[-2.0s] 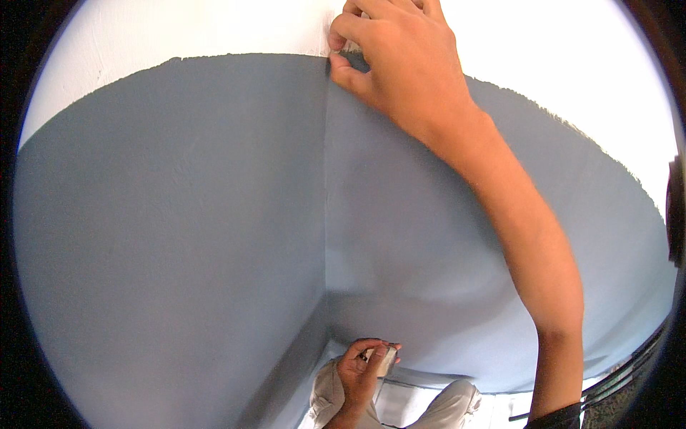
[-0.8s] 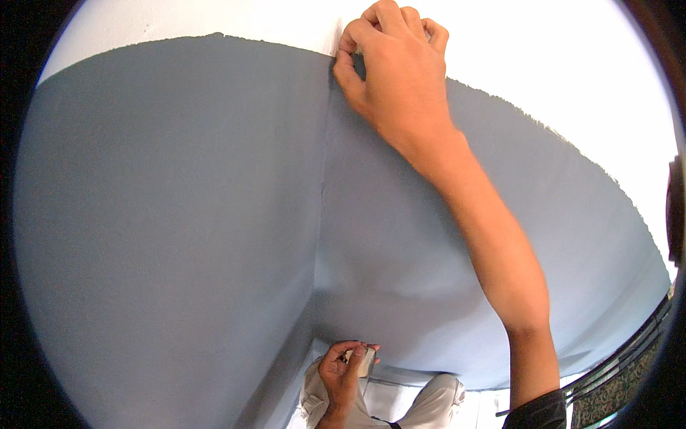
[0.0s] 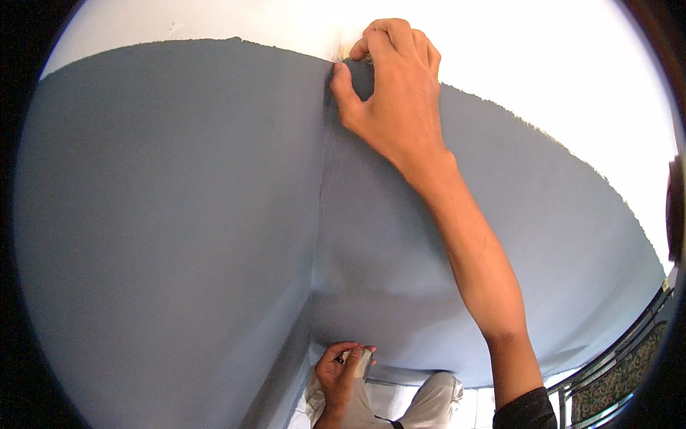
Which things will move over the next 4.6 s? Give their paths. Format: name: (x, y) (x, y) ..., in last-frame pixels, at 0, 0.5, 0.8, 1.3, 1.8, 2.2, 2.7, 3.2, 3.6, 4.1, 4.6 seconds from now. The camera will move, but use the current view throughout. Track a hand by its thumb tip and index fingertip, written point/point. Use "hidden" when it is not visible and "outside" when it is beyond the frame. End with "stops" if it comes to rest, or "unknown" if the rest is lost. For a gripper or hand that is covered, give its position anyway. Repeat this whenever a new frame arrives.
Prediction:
crumpled wad of masking tape: (360, 363) (361, 360) (360, 354) (373, 331) (367, 328) (367, 327) (368, 236) (370, 225) (378, 220) stops
long strip of masking tape: (504, 105) (504, 105) (504, 105) (504, 105) (504, 105) (305, 69) (301, 78) (315, 78) (346, 75) (364, 73) (383, 79)
left hand: (358, 350)/(358, 346) (359, 348)/(358, 344) (359, 343)/(362, 337) (374, 318)/(381, 309) (367, 315)/(373, 306) (368, 312)/(375, 303) (382, 214)/(384, 191) (381, 202)/(386, 184) (389, 197)/(395, 181) (394, 201)/(396, 185) (389, 215)/(394, 187)
right hand: (347, 72)/(364, 57) (351, 57)/(360, 47) (345, 59)/(352, 49) (347, 69)/(365, 49) (368, 66)/(357, 47) (332, 55)/(326, 55) (323, 53)/(324, 52) (341, 56)/(341, 52) (367, 61)/(370, 57) (383, 66)/(382, 62) (408, 75)/(409, 68)

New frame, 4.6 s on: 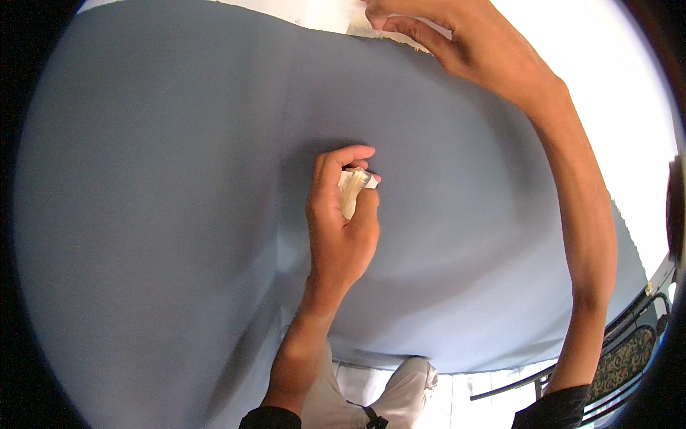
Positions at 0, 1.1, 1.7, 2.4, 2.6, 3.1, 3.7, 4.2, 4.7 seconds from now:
crumpled wad of masking tape: (355, 190) (350, 175) (364, 96) (359, 107) (354, 109) (355, 101) (358, 98) (376, 104) (390, 111)
long strip of masking tape: (366, 26) (399, 32) (414, 42) (430, 52) (429, 53) (444, 47) (461, 50) (487, 65) (508, 78)
left hand: (365, 188)/(372, 156) (370, 169)/(367, 138) (381, 93)/(363, 43) (387, 112)/(359, 68) (379, 112)/(353, 69) (383, 105)/(358, 62) (388, 102)/(361, 58) (406, 110)/(379, 65) (421, 117)/(393, 68)
right hand: (396, 29)/(397, 22) (433, 45)/(432, 35) (448, 59)/(449, 48) (469, 72)/(465, 61) (468, 73)/(465, 60) (484, 72)/(483, 62) (511, 84)/(510, 76) (548, 109)/(543, 102) (569, 124)/(563, 120)

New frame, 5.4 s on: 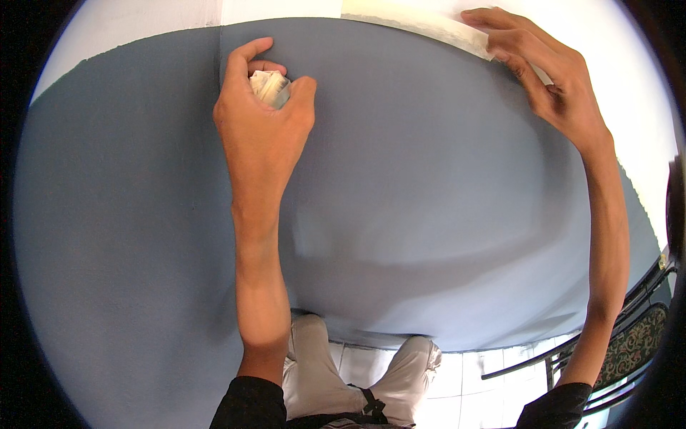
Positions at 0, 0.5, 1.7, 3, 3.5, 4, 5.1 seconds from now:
crumpled wad of masking tape: (269, 88) (267, 87) (210, 20) outside (215, 1) outside outside
long strip of masking tape: (419, 23) (433, 26) (206, 9) (251, 2) (263, 6) (275, 1) (325, 7)
left hand: (300, 83)/(272, 52) (296, 83)/(269, 51) (224, 17)/(212, 4) (212, 4)/outside (189, 11)/(190, 5) (230, 2)/outside outside/(285, 3)
right hand: (505, 59)/(492, 54) (523, 62)/(497, 61) outside outside (235, 3)/outside outside outside

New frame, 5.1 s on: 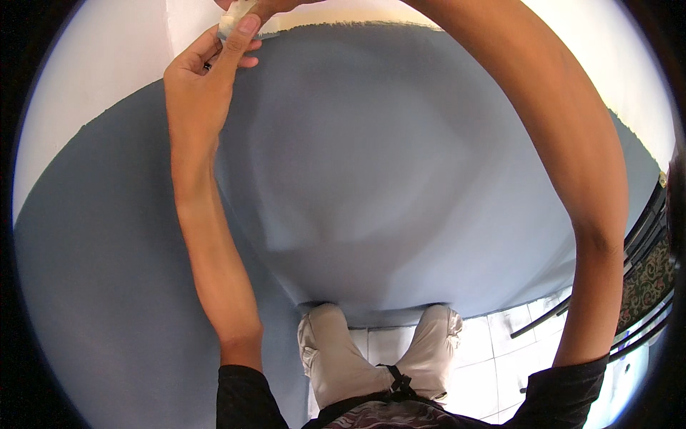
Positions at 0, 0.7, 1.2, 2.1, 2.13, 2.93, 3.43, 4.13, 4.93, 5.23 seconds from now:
crumpled wad of masking tape: (236, 19) (240, 25) (235, 35) (260, 42) (263, 42) (272, 67) (278, 45) (295, 44) (317, 56) (325, 56)
long strip of masking tape: (289, 21) (281, 24) (267, 35) (291, 30) (291, 30) (306, 58) (309, 38) (321, 38) (341, 47) (348, 47)
left hand: (247, 19)/(246, 25) (230, 20)/(243, 29) (227, 34)/(239, 38) (260, 52)/(267, 46) (263, 51)/(270, 44) (269, 70)/(273, 75) (276, 47)/(283, 55) (269, 59)/(293, 72) (298, 64)/(332, 82) (309, 67)/(339, 83)
right hand: (259, 19)/outside outside (294, 77)/(293, 41) (277, 39)/(284, 22) (273, 42)/(279, 24) (294, 62)/(312, 53) (288, 41)/(305, 30) (300, 23)/(308, 21) (315, 32)/(329, 38) (320, 31)/(335, 38)

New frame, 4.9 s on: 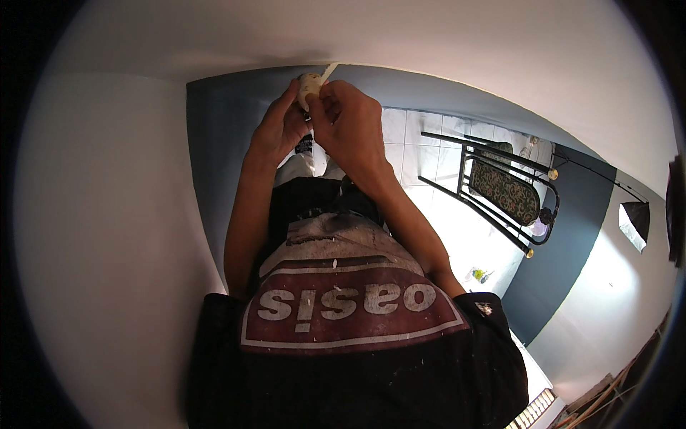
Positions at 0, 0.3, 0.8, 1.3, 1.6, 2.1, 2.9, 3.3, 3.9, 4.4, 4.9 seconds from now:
crumpled wad of masking tape: (309, 90) (316, 94) (323, 101) (334, 111) (339, 115) (348, 124) (355, 135) (355, 137) (361, 142) (368, 153) (368, 154)
long strip of masking tape: (328, 72) (333, 73) (340, 74) (352, 77) (356, 78) (366, 83) (373, 90) (377, 91) (382, 94) (389, 99) (396, 101)
left hand: (290, 81)/(315, 81) (300, 84)/(321, 85) (310, 88)/(331, 92) (321, 97)/(341, 106) (325, 100)/(345, 107) (336, 107)/(356, 116) (345, 118)/(365, 129) (345, 121)/(364, 129) (352, 126)/(369, 136) (362, 134)/(377, 145) (364, 138)/(380, 146)
right hand: (312, 99)/(323, 98) (317, 101)/(328, 105) (347, 79)/(333, 78) (360, 76)/(344, 74) (363, 79)/(349, 78) (372, 88)/(360, 90) (377, 106)/(362, 99) (386, 92)/(368, 83) (392, 73)/(375, 67) (400, 81)/(379, 74) (412, 88)/(393, 85)

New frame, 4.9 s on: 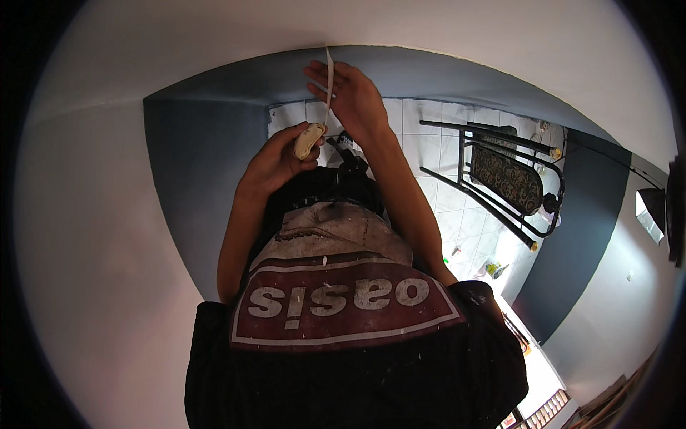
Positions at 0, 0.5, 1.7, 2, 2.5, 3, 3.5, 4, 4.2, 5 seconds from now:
crumpled wad of masking tape: (309, 140) (325, 149) (328, 141) (323, 133) (348, 125) (341, 123) (345, 110) (349, 114) (344, 111) (340, 108)
long strip of masking tape: (330, 82) (347, 85) (374, 91) (369, 92) (372, 91) (370, 90) (363, 75) (362, 72) stops
left hand: (300, 124)/(323, 131) (321, 132)/(333, 141) (327, 132)/(328, 129) (317, 127)/(324, 122) (351, 121)/(356, 116) (337, 112)/(350, 111) (343, 114)/(352, 108) (360, 122)/(355, 111) (355, 122)/(350, 111) (336, 118)/(343, 99)
right hand: (343, 64)/(324, 65) (359, 74)/(340, 75) (387, 89)/(367, 89) (383, 92)/(363, 92) (391, 87)/(366, 89) (390, 87)/(368, 88) (368, 93)/(367, 88) (362, 97)/(360, 93) (361, 95)/(358, 94) (350, 123)/(362, 98)

